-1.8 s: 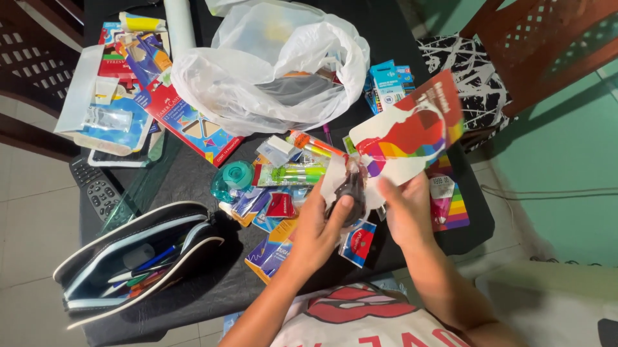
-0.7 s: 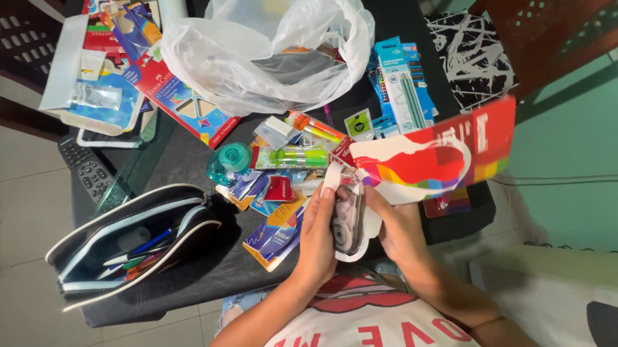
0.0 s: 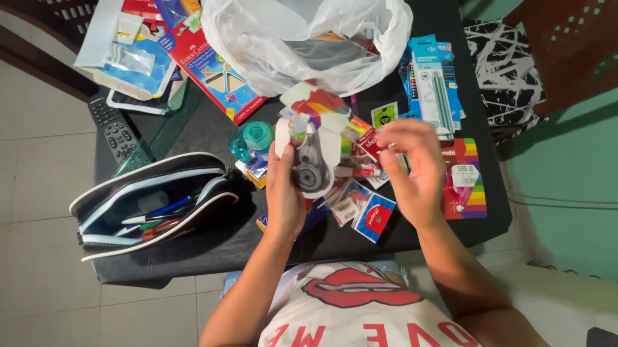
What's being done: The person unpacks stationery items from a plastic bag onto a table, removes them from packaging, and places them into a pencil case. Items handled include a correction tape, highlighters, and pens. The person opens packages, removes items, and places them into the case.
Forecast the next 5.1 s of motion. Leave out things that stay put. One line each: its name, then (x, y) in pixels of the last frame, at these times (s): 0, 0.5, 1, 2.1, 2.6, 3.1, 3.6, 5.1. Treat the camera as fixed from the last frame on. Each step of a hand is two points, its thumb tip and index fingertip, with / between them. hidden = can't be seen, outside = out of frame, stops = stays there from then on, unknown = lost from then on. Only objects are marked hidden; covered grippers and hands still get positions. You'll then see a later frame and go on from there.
grey correction tape dispenser: (310, 168) (321, 164) (385, 124) (427, 97) (414, 103) (416, 106) (388, 133) (376, 148)
torn red Benabi blister pack: (313, 130) (313, 116) (312, 137) (306, 126) (311, 127) (310, 132) (305, 122) (310, 124)
left hand: (288, 148)/(298, 143) (289, 143)/(303, 135) (292, 155)/(281, 115) (310, 122)/(317, 138) (281, 127)/(296, 137) (288, 115)/(301, 121) (323, 140)/(325, 149) (334, 149)/(336, 154)
right hand: (379, 150)/(378, 135) (334, 157)/(309, 144) (364, 138)/(377, 106) (425, 86)/(434, 83) (431, 84)/(406, 98) (433, 90)/(406, 100) (373, 137)/(398, 105) (353, 146)/(376, 136)

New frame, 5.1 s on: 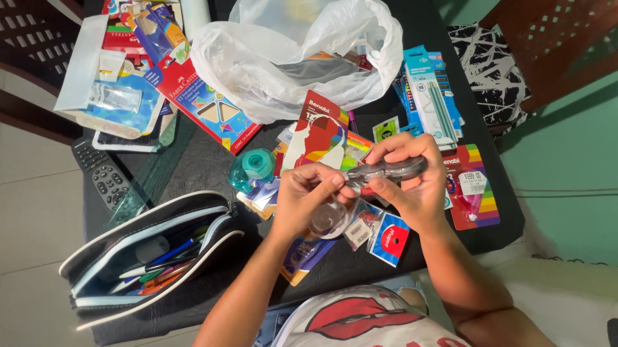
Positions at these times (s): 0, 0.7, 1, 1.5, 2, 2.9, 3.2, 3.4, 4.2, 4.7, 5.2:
grey correction tape dispenser: (388, 171) (306, 179) (180, 245) (168, 268) stops
torn red Benabi blister pack: (319, 154) (317, 140) (315, 141) (319, 138) (318, 172) (303, 149) (106, 79) (75, 84) (120, 94) stops
clear highlighter wrapper with red top: (359, 145) (359, 145) (359, 145) (359, 145) (359, 145) (359, 145) (359, 145) (359, 145) (359, 145) (359, 149) (405, 127)
yellow highlighter: (357, 146) (357, 146) (357, 146) (357, 146) (357, 146) (357, 146) (357, 146) (357, 146) (357, 146) (351, 146) (350, 127)
orange highlighter: (359, 139) (359, 139) (359, 139) (359, 139) (359, 139) (359, 139) (359, 139) (359, 139) (359, 139) (355, 139) (379, 125)
left hand: (348, 178)/(349, 183) (311, 187)/(330, 156) (316, 164)/(331, 159) (286, 147)/(283, 136) (241, 149)/(227, 130) (282, 177)/(264, 128) (48, 69)/(53, 61) (29, 64)/(17, 64) (84, 67)/(55, 51) (317, 239)/(320, 192) (336, 152)/(342, 119)
right hand: (372, 177)/(393, 162) (306, 187)/(297, 160) (164, 256)/(158, 246) (157, 270)/(153, 269) (324, 134)/(295, 127) (356, 164)/(358, 125) (409, 167)/(408, 154) (421, 161)/(417, 151) (407, 172)/(402, 162) (389, 173)/(373, 161) (444, 135)/(441, 119)

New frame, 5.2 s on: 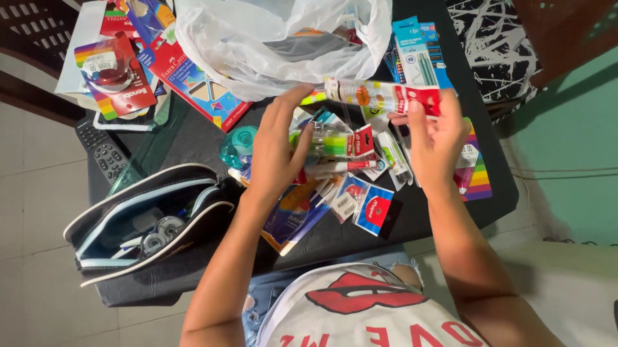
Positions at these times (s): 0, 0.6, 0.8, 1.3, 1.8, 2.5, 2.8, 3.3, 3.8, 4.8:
clear highlighter wrapper with red top: (381, 97) (386, 99) (396, 100) (384, 111) (356, 123) (337, 119) stops
yellow highlighter: (323, 96) (305, 97) (301, 98) (291, 98) (293, 145) (307, 143) (316, 130) (353, 145) (387, 185) (385, 202)
orange highlighter: (352, 94) (313, 112) (313, 109) (303, 95) (278, 112) (277, 128) (300, 133) (276, 131) (347, 201) (355, 201)
left hand: (311, 122)/(312, 87) (305, 122)/(299, 100) (305, 123)/(292, 105) (289, 111)/(283, 104) (283, 126)/(289, 113) (290, 139)/(285, 121) (311, 149)/(312, 123) (296, 147)/(301, 137) (353, 192)/(359, 181) (357, 205)/(341, 207)
right hand: (419, 103)/(417, 88) (420, 104)/(419, 103) (431, 105)/(431, 102) (413, 118)/(418, 123) (410, 143)/(374, 134) (330, 162)/(320, 142) (330, 161)/(325, 140) (372, 140)/(366, 134) (388, 191)/(392, 184) (364, 206)/(352, 190)

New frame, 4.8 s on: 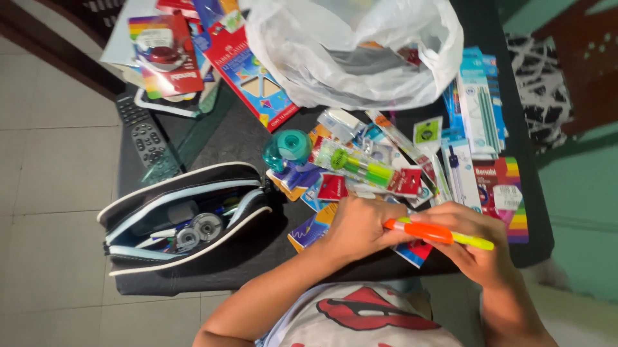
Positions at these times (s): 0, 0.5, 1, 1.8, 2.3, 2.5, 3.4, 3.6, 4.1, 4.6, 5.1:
torn red Benabi blister pack: (165, 55) (165, 55) (165, 55) (165, 55) (165, 55) (165, 55) (165, 55) (165, 55) (173, 59) (143, 42) (475, 135)
yellow highlighter: (454, 237) (443, 230) (359, 241) (369, 274) (293, 113) (250, 96) (255, 65) (202, 60) (157, 16) outside outside
orange highlighter: (413, 228) (397, 228) (328, 254) (325, 284) (299, 281) (297, 274) (277, 274) (275, 278) (266, 279) (232, 278) (355, 136)
red Faber-Castell pencil box: (251, 79) (251, 79) (251, 79) (251, 79) (251, 79) (238, 69) (251, 63) (274, 71) stops
left hand: (420, 234)/(393, 231) (402, 238)/(382, 236) (325, 241)/(309, 251) (337, 270)/(299, 277) (297, 281)/(292, 268) (288, 277)/(289, 262) (286, 262)/(275, 264) (282, 266)/(272, 265) (273, 269)/(263, 272) (241, 238)/(235, 249) (399, 150)/(394, 110)
right hand: (426, 237)/(415, 218) (413, 240)/(392, 221) (339, 256)/(324, 235) (345, 285)/(327, 262) (268, 127)/(256, 115) (253, 123)/(243, 94) (244, 83)/(253, 65) (201, 79)/(196, 71) (169, 21)/(155, 26) outside (572, 20)/outside

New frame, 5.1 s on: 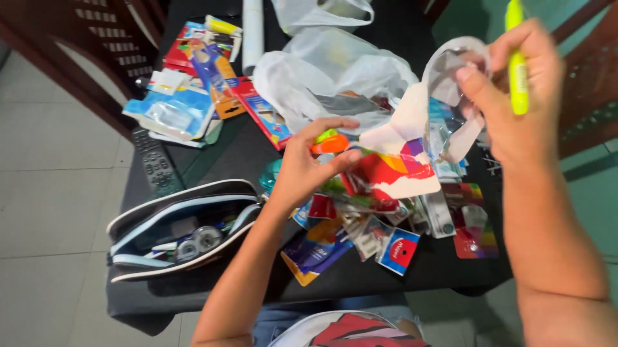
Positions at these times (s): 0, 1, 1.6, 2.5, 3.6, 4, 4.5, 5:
torn red Benabi blister pack: (415, 145) (352, 183) (348, 184) (347, 186) (343, 182) (352, 166) (348, 157) (342, 192)
yellow highlighter: (517, 60) (395, 126) (387, 137) (355, 156) (390, 140) (203, 213) (186, 229) (186, 229)
orange highlighter: (328, 146) (307, 162) (304, 161) (331, 177) (306, 150) (313, 143) (307, 141) (318, 133)
left hand: (360, 152)/(356, 128) (347, 166)/(349, 149) (345, 165)/(349, 149) (348, 175)/(353, 158) (334, 163)/(333, 170) (306, 164)/(311, 153) (290, 168)/(292, 160) (339, 168)/(338, 160)
right hand: (459, 68)/(497, 66) (359, 139)/(366, 136) (349, 143)/(361, 142) (349, 153)/(355, 140) (422, 166)/(414, 145) (217, 213)/(223, 212) (206, 205)/(201, 206) (308, 152)/(306, 154)

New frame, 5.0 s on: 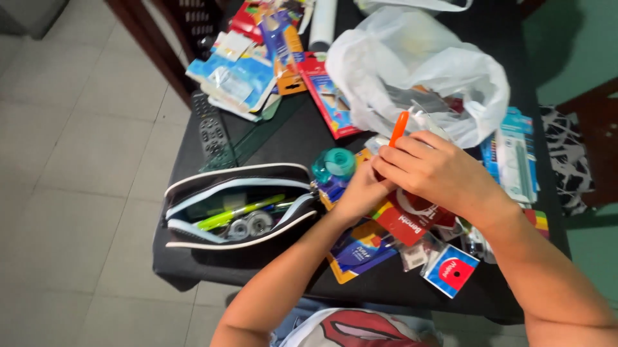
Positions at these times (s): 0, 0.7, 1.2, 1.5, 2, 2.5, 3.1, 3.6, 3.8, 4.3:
torn red Benabi blister pack: (410, 204) (424, 202) (424, 202) (424, 202) (424, 202) (426, 191) (430, 178) (427, 182) (427, 181) (431, 184)
orange highlighter: (397, 135) (445, 146) (422, 165) (437, 156) (523, 117) (508, 125) (474, 143) (466, 144) (470, 139) (463, 144)
left hand: (406, 175)/(407, 166) (405, 162)/(400, 133) (404, 173)/(383, 182) (407, 181)/(379, 180) (396, 193)/(367, 188) (412, 177)/(412, 168) (415, 165)/(418, 145) (409, 168)/(413, 149) (411, 164)/(415, 146) (414, 165)/(417, 144)
right hand: (389, 157)/(385, 158) (424, 147)/(426, 145) (408, 165)/(412, 165) (428, 154)/(428, 161) (514, 108)/(487, 119) (463, 122)/(476, 124) (428, 137)/(447, 145) (420, 141)/(440, 144) (424, 144)/(440, 141) (421, 148)/(436, 146)

